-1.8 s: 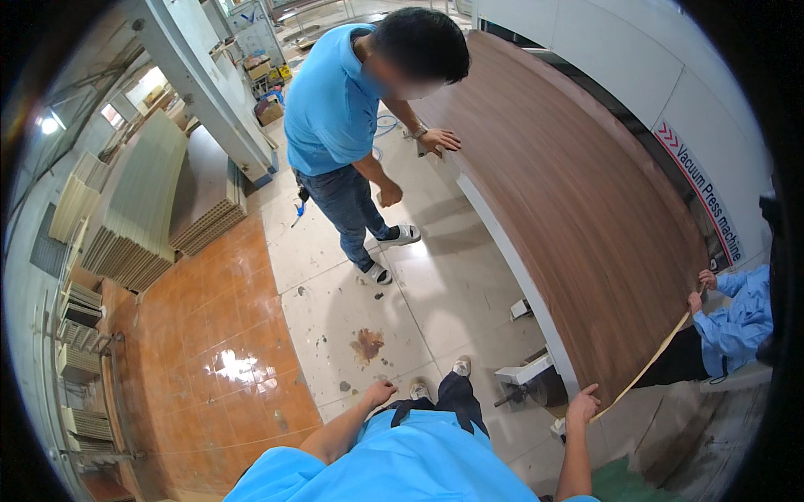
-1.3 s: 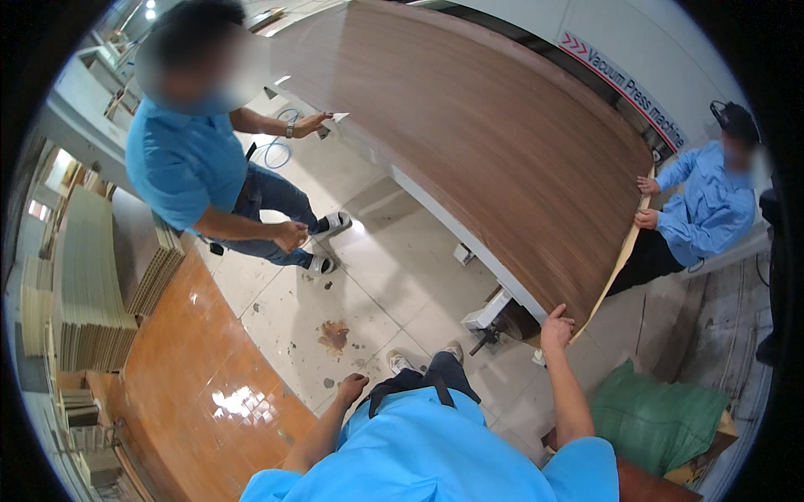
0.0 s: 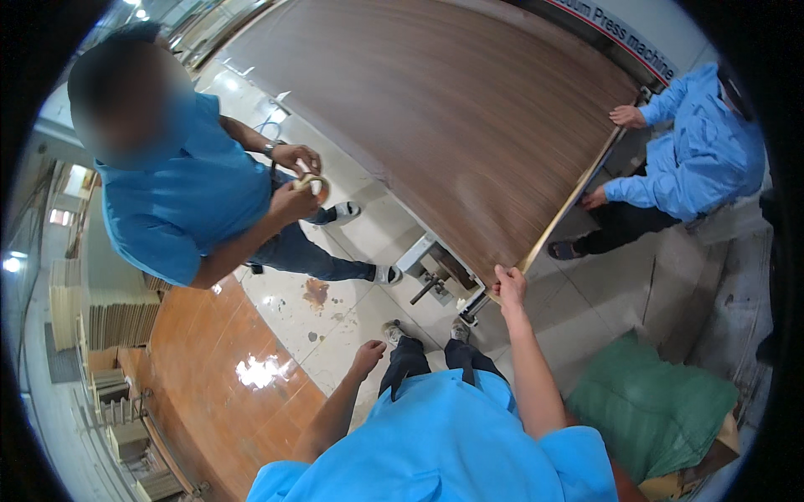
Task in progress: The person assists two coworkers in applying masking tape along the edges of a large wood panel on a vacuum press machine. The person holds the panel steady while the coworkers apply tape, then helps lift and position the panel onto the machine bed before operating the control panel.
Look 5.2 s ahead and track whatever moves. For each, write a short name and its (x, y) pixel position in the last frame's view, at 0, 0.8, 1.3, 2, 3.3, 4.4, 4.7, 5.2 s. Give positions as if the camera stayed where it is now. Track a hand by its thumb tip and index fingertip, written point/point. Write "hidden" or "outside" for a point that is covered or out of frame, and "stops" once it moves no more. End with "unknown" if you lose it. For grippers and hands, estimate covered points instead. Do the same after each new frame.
large brown wood-grain veneer sheet: (459, 113) (454, 111) (461, 117) (457, 104) (461, 101) (490, 110) (510, 130) (624, 443)
left hand: (385, 345)/(385, 346) (392, 362)/(390, 363) (387, 366)/(384, 366) (389, 366)/(387, 367) (392, 361)/(390, 363) (394, 364)/(393, 365) (391, 370)/(391, 371) (380, 371)/(379, 372)
right hand: (498, 266)/(501, 277) (495, 267)/(499, 276) (496, 267)/(499, 277) (497, 267)/(499, 277) (497, 266)/(501, 278) (494, 267)/(496, 277) (494, 268)/(497, 279) (502, 293)/(501, 301)

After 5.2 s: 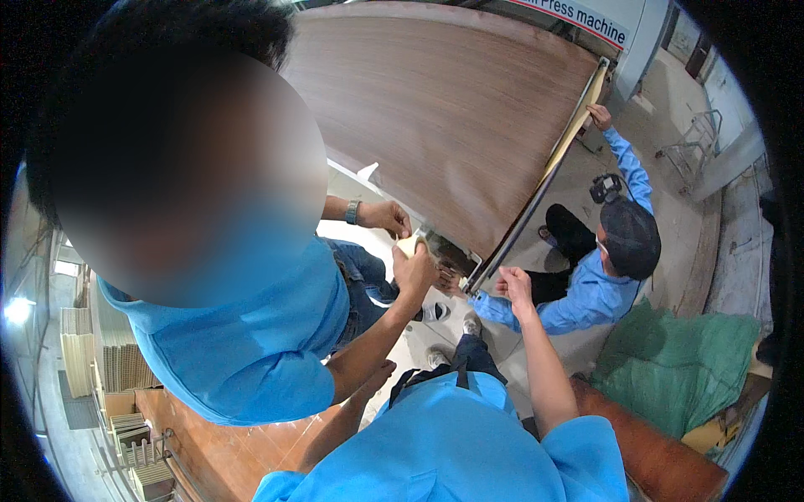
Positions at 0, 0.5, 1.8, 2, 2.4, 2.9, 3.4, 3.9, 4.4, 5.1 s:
left hand: (397, 367)/(397, 369) (390, 395)/(392, 398) (407, 438)/(406, 439) (416, 431)/(415, 431) (430, 420)/(428, 420) (436, 414)/(434, 414) (437, 415)/(434, 415) (440, 415)/(436, 414) stops
right hand: (501, 268)/(502, 276) (511, 374)/(510, 380) (531, 382)/(530, 387) (523, 382)/(523, 387) (531, 384)/(531, 388) (522, 382)/(523, 387) stops

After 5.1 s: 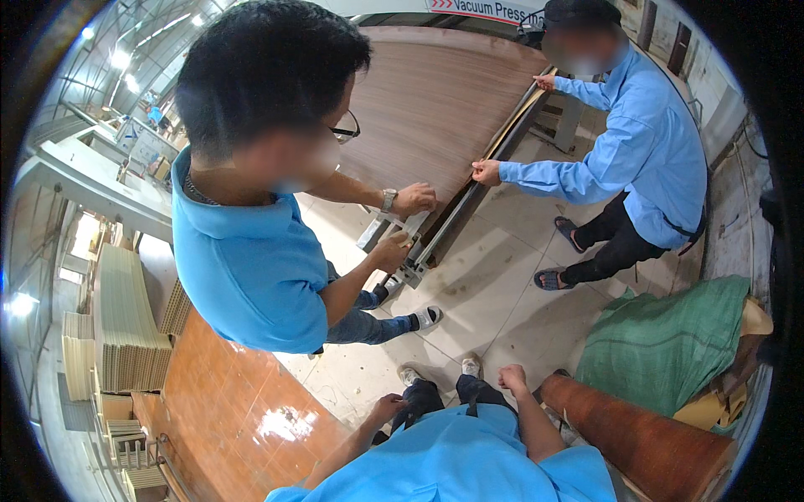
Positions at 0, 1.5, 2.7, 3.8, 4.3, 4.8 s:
large brown wood-grain veneer sheet: (402, 113) (402, 113) (402, 113) (402, 113) (386, 127) (398, 127)
left hand: (406, 401)/(403, 400) (415, 400)/(407, 394) (361, 395)/(360, 395) (308, 276)/(311, 281) (302, 187)/(310, 198) (297, 180)/(310, 194)
right hand: (498, 369)/(499, 375) (503, 366)/(501, 371) (469, 398)/(472, 404) (450, 260)/(457, 270) (448, 271)/(450, 284) (452, 274)/(447, 288)

